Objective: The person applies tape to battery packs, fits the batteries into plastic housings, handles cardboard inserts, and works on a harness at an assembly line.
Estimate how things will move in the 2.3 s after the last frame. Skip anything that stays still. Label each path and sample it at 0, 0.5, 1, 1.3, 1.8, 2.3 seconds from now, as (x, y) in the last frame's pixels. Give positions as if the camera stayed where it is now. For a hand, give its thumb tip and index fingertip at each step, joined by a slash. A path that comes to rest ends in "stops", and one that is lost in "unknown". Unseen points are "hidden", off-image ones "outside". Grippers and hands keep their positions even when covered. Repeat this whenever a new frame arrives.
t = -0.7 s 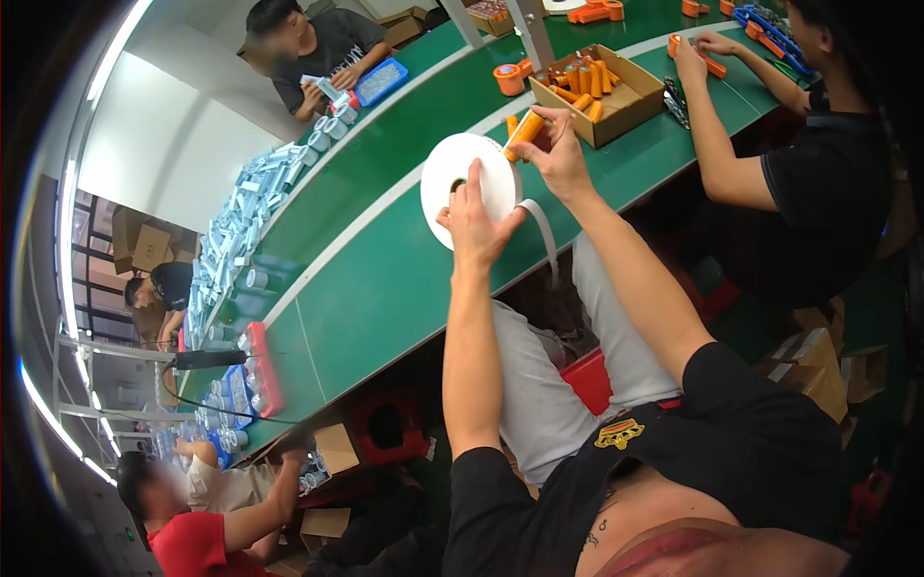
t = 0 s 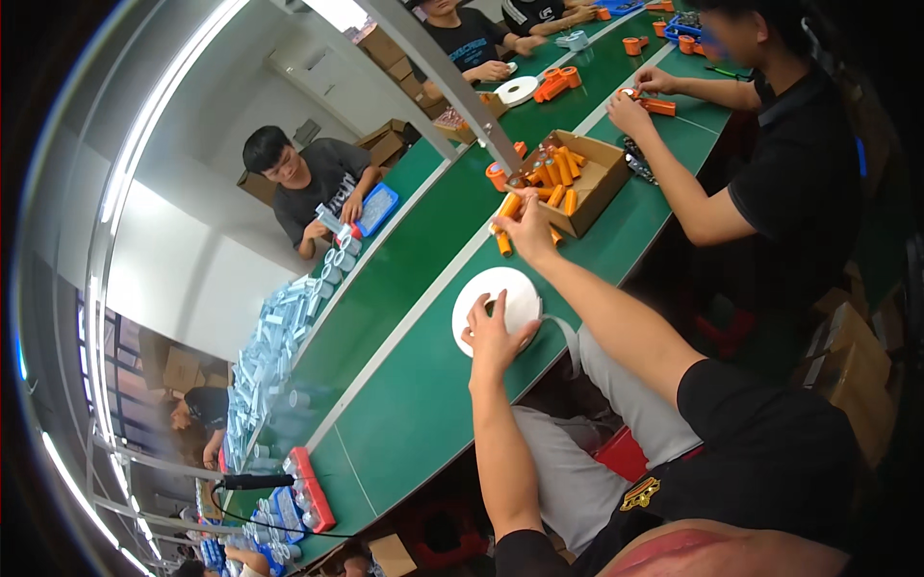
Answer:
orange cylindrical battery: (505, 212) (481, 244) (489, 230) (482, 239) (477, 244) (475, 246)
left hand: (528, 320)/(496, 287) (456, 271)/(444, 260) (483, 253)/(457, 245) (477, 263)/(455, 252) (467, 265)/(457, 257) (467, 267)/(460, 259)
right hand: (491, 219)/(509, 197) (472, 247)/(490, 224) (480, 232)/(493, 217) (467, 248)/(475, 227) stops

